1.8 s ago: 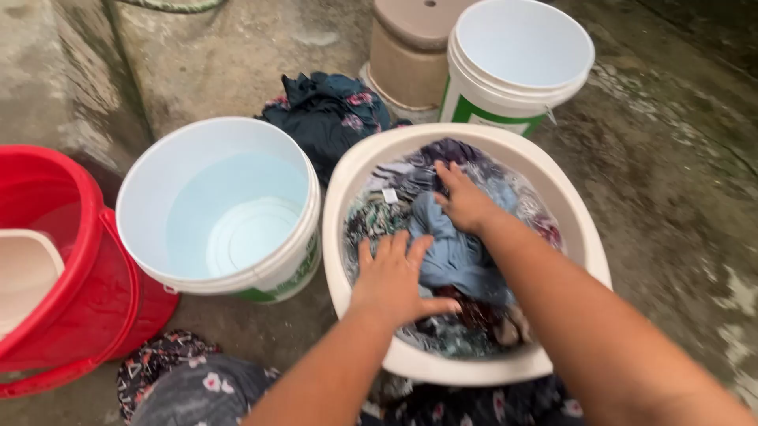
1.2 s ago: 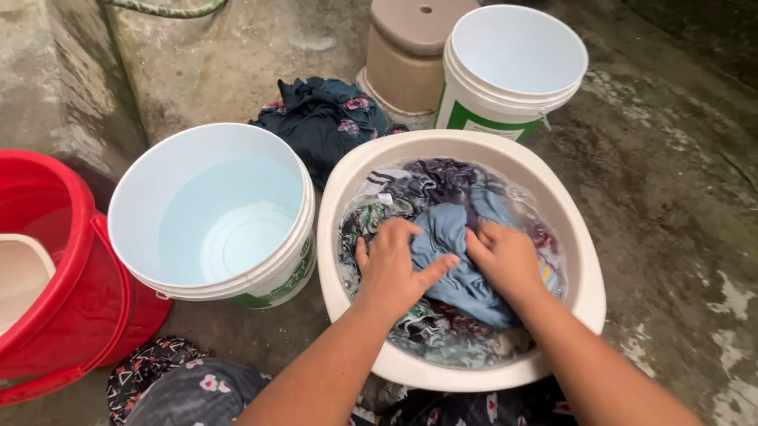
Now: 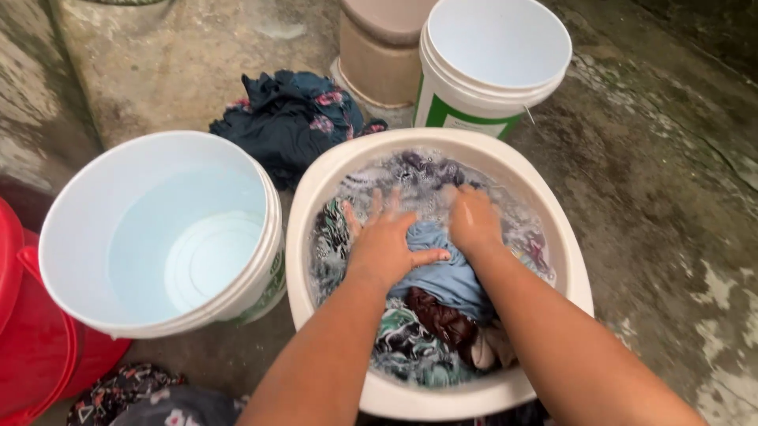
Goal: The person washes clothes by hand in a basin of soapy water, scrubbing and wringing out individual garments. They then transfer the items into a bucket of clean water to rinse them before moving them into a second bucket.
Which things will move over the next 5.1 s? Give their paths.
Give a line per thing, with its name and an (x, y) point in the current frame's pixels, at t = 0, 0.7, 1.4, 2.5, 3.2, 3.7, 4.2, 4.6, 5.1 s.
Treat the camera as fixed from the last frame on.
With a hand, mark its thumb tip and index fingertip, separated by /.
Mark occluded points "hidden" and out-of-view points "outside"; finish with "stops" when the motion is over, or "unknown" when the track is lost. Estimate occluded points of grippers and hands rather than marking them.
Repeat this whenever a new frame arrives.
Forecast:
purple garment with orange print: (426, 183) (500, 218) (400, 187) (453, 194) (421, 209) (421, 262) (458, 248) (452, 249) (464, 277)
light blue garment: (441, 266) (398, 293) stops
left hand: (447, 259)/(415, 217) (471, 220)/(447, 179) (432, 267)/(408, 190) (425, 213)/(416, 169) (382, 203)/(390, 156) (379, 201)/(418, 211) (471, 224)/(454, 209) (480, 245)/(458, 220) (502, 348)/(508, 349)
right hand: (455, 212)/(453, 201) (508, 188)/(549, 229) (412, 213)/(415, 192) (483, 126)/(489, 131) (438, 224)/(448, 197) (420, 304)/(432, 221) (486, 198)/(453, 211) (454, 209)/(419, 222) (404, 250)/(377, 235)

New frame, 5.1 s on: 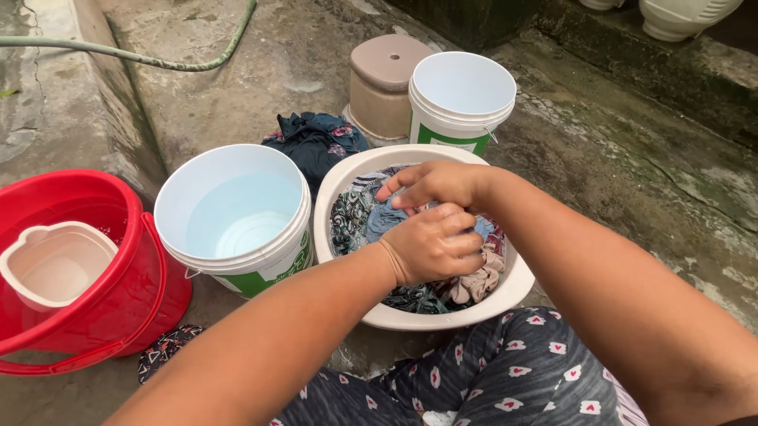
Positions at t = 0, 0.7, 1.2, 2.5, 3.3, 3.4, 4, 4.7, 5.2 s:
purple garment with orange print: (436, 211) hidden hidden (241, 212) stops
slate blue shorts: hidden hidden hidden (384, 186) (395, 179) (400, 183) (417, 192) (423, 193) (391, 185)
light blue garment: (386, 219) (386, 219) (386, 219) (386, 219) (386, 219) (402, 209) (421, 227) stops
left hand: (465, 262)/(469, 262) (430, 265)/(439, 254) (269, 163)/(248, 155) (405, 282)/(391, 246) (389, 277)/(374, 243) (387, 262)/(369, 235) (393, 236)/(377, 243) (396, 209)/(369, 188) (423, 224)/(396, 193)
right hand: (397, 203)/(378, 199) (383, 214)/(385, 213) (395, 219)/(395, 218) (398, 201)/(396, 181) (389, 204)/(398, 198) (398, 204)/(404, 206) (445, 192)/(447, 192) (470, 184)/(494, 184) (417, 204)/(421, 183)

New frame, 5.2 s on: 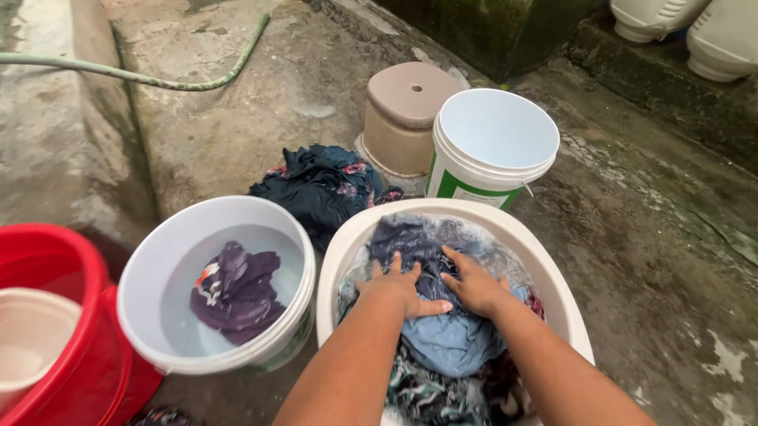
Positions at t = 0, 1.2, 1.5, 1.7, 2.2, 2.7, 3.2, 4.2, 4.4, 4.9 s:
slate blue shorts: (412, 254) (427, 254) (421, 269) (421, 271) (434, 259) (466, 225) (454, 271) (449, 295) (445, 283) (464, 282)
left hand: (452, 314)/(417, 263) (440, 305)/(418, 265) (442, 306)/(415, 270) (402, 315)/(403, 302) (426, 292)/(404, 253) (441, 269)/(412, 243) (417, 273)/(442, 259) (456, 285)/(449, 255) (453, 277)/(442, 242) (494, 379)/(516, 388)
right hand: (442, 277)/(446, 249) (442, 274)/(439, 255) (427, 271)/(431, 255) (447, 293)/(443, 293) (452, 263)/(457, 255) (502, 213)/(530, 174) (516, 260)/(464, 251) (464, 263)/(417, 279) (471, 248)/(428, 254) (442, 290)/(443, 278)

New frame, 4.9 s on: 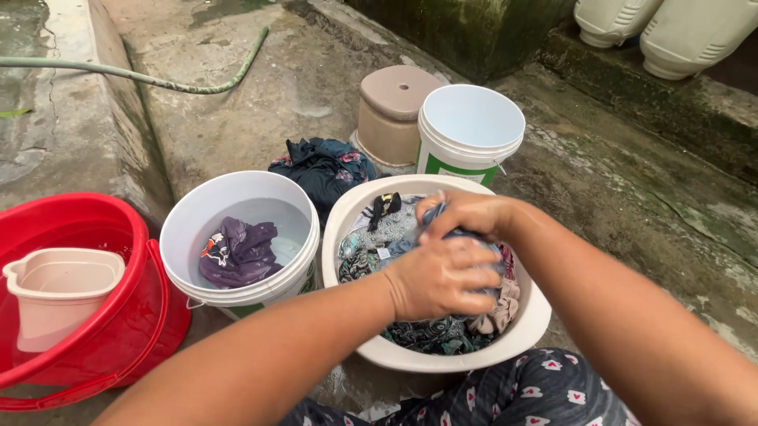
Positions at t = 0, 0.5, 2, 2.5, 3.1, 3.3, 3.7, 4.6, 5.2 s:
slate blue shorts: (444, 231) (403, 242) (227, 243) stops
black underwear with beige waistband: (383, 208) (383, 208) (383, 208) (383, 208) (383, 208) (383, 208) (383, 208) (421, 219) (399, 226)
light blue garment: (435, 261) (435, 261) (435, 261) (444, 244) (435, 222) (424, 228) (440, 212) stops
left hand: (467, 300)/(484, 304) (463, 295)/(466, 292) (279, 223)/(252, 201) (424, 314)/(399, 249) (414, 299)/(386, 262) (416, 290)/(390, 230) (432, 302)/(406, 278) (413, 299)/(382, 260) (403, 277)/(386, 221)
right hand: (426, 234)/(428, 228) (408, 257)/(399, 234) (403, 235)/(407, 220) (418, 271)/(427, 242) (416, 234)/(422, 227) (428, 247)/(439, 237) (409, 218)/(406, 196) (412, 260)/(412, 260) (416, 219)/(414, 225)

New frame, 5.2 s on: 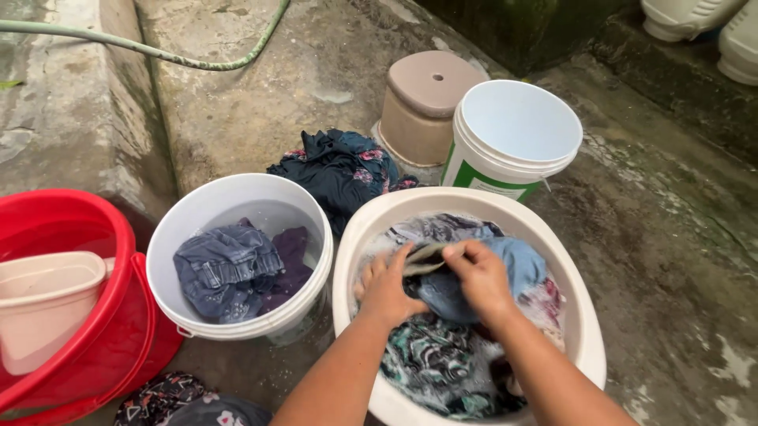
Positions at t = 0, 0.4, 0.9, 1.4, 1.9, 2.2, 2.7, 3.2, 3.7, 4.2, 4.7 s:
black underwear with beige waistband: (426, 259) (451, 237) (413, 255) (417, 262) (422, 270) (450, 233) (469, 296) (442, 308) (465, 306) (468, 297) (489, 304)
left hand: (425, 315)/(409, 246) (408, 250)/(405, 217) (424, 317)/(425, 258) (415, 317)/(412, 286) (422, 294)/(391, 264) (417, 265)/(403, 234) (464, 277)/(459, 247) (415, 237)/(455, 269) (485, 281)/(468, 258) (455, 239)/(409, 232) (519, 355)/(526, 354)
right hand: (447, 251)/(442, 256) (510, 221)/(511, 222) (440, 273)/(435, 253) (419, 271)/(416, 268) (435, 247)/(442, 251) (511, 187)/(493, 193) (494, 252)/(444, 264) (453, 269)/(462, 276) (466, 256)/(441, 276) (510, 259)/(456, 252) (435, 236)/(439, 265)

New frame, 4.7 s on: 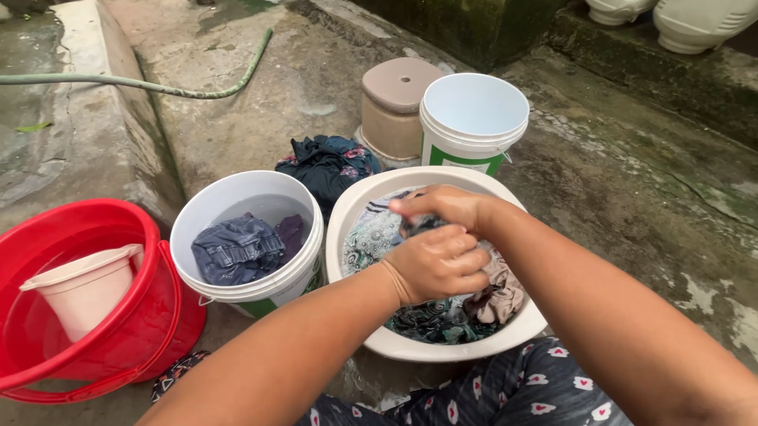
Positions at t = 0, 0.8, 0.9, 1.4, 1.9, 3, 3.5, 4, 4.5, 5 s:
black underwear with beige waistband: (424, 225) (373, 224) (348, 232) (246, 269) stops
light gray striped garment with teal patch: (379, 212) (379, 212) (379, 212) (379, 212) (379, 212) (375, 232) (382, 240) (378, 246) (394, 240) (423, 237)
left hand: (468, 278)/(474, 277) (419, 272)/(409, 271) (375, 236)/(374, 233) (333, 240)/(326, 217) (367, 293)/(357, 261) (378, 291)/(369, 244) (384, 296)/(377, 281) (382, 287)/(370, 248) (415, 263)/(358, 227) (417, 279)/(388, 241)
right hand: (394, 196)/(404, 222) (384, 209)/(378, 222) (400, 210)/(390, 219) (389, 271)/(388, 256) (383, 237)/(381, 210) (404, 262)/(396, 243) (405, 265)/(391, 256) (391, 260)/(391, 244) (429, 240)/(431, 235) (483, 227)/(481, 222)

